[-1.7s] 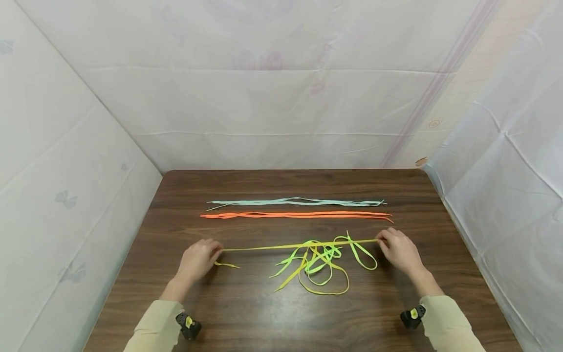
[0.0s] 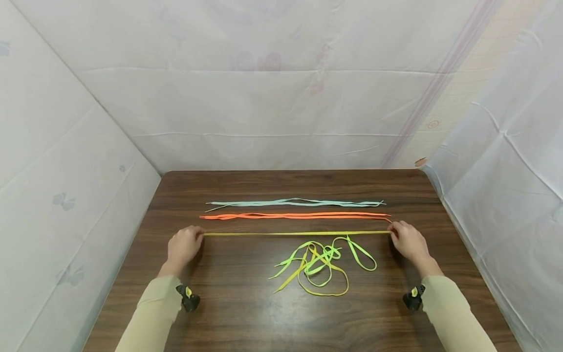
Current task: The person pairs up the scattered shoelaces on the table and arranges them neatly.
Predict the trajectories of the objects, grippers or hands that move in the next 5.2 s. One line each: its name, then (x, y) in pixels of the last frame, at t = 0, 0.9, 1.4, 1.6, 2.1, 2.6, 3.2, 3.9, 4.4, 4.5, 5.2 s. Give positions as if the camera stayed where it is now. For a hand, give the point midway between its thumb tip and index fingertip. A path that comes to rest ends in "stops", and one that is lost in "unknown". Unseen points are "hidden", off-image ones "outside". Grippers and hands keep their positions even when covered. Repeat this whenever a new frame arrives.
left hand: (194, 235) (198, 228) (199, 230) (199, 230) (199, 230) (198, 232) (220, 236) (257, 254) (283, 276) (286, 278) (277, 283)
right hand: (385, 233) (383, 227) (383, 228) (383, 228) (382, 228) (383, 230) (369, 233) (350, 241) (335, 250) (332, 252) (317, 262)

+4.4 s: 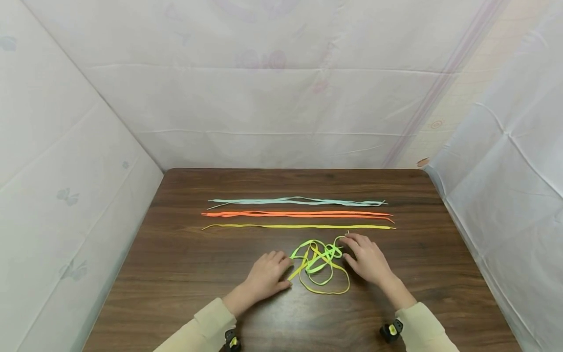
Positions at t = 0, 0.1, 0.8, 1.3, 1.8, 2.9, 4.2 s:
yellow shoelace: (321, 271) (321, 271) (317, 267) (307, 269) (305, 271) (306, 268) (317, 264)
neon green shoelace: (318, 258) (318, 258) (318, 258) (318, 258) (318, 258) (318, 258) (333, 259)
left hand: (285, 274) (287, 276) (279, 280) (281, 274) (278, 272) (265, 265) (234, 260)
right hand: (336, 249) (333, 251) (318, 260) (306, 266) (290, 274) (301, 273) (329, 269)

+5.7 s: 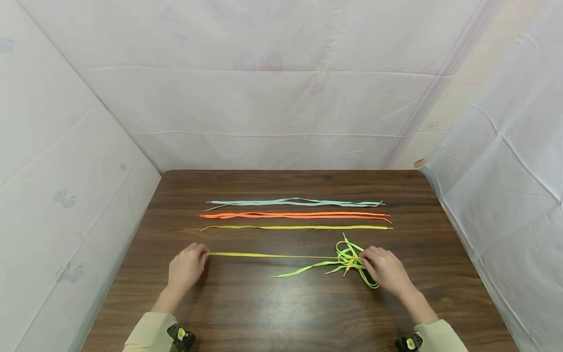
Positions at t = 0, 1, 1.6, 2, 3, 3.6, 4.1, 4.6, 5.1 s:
yellow shoelace: (299, 256) (292, 256) (289, 256) (287, 255) (289, 247) (292, 241) (294, 234) stops
left hand: (199, 256) (186, 254) (179, 254) (176, 254) (176, 250) (181, 242) (185, 235) (189, 232) (192, 230)
right hand: (354, 262) (365, 262) (373, 261) (376, 259) (386, 247) (388, 240) (387, 235) (387, 232) (387, 231)

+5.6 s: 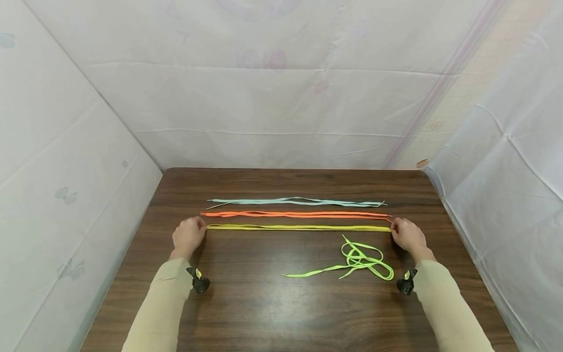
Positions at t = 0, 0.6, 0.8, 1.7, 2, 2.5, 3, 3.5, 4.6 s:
left hand: (196, 228) (195, 230) (195, 231) (205, 232) (223, 235) (254, 246) (284, 263) (293, 274) (294, 268)
right hand: (389, 231) (386, 231) (385, 231) (382, 232) (374, 237) (363, 242) (353, 247) (344, 250) (319, 263)

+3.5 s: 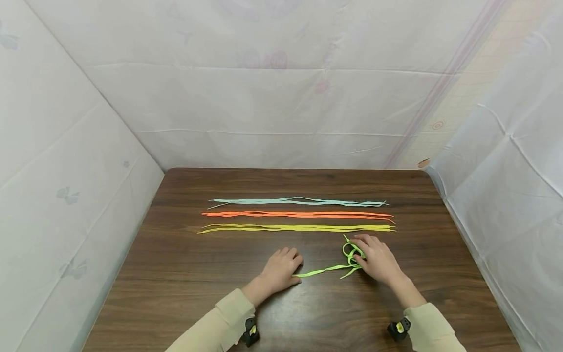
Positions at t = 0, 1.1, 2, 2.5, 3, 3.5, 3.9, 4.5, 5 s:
neon green shoelace: (352, 265) (351, 266) (355, 265) (349, 267) (335, 265) (325, 262) (314, 260) (300, 258) (292, 257)
left hand: (294, 274) (295, 268) (284, 265) (261, 261) (241, 259) (225, 258) (212, 257) (195, 257) (183, 257)
right hand: (345, 250) (321, 263) (318, 271) (323, 271) (330, 269) (340, 266) (350, 264) (362, 264) (372, 263)

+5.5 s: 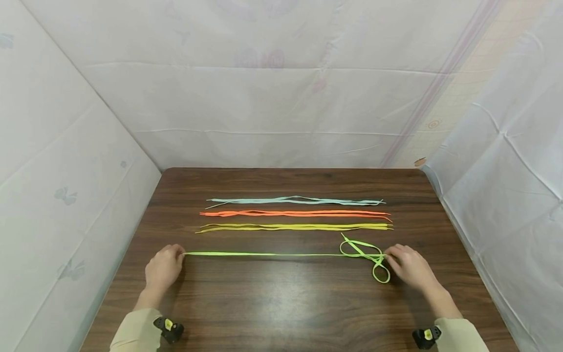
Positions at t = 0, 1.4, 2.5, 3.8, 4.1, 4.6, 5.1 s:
neon green shoelace: (287, 255) (294, 236) stops
left hand: (175, 256) (188, 235) (190, 236) (190, 239) (189, 238) (197, 238) (222, 242)
right hand: (379, 259) (384, 235) (387, 237) (387, 239) (387, 240) (379, 245) (361, 259)

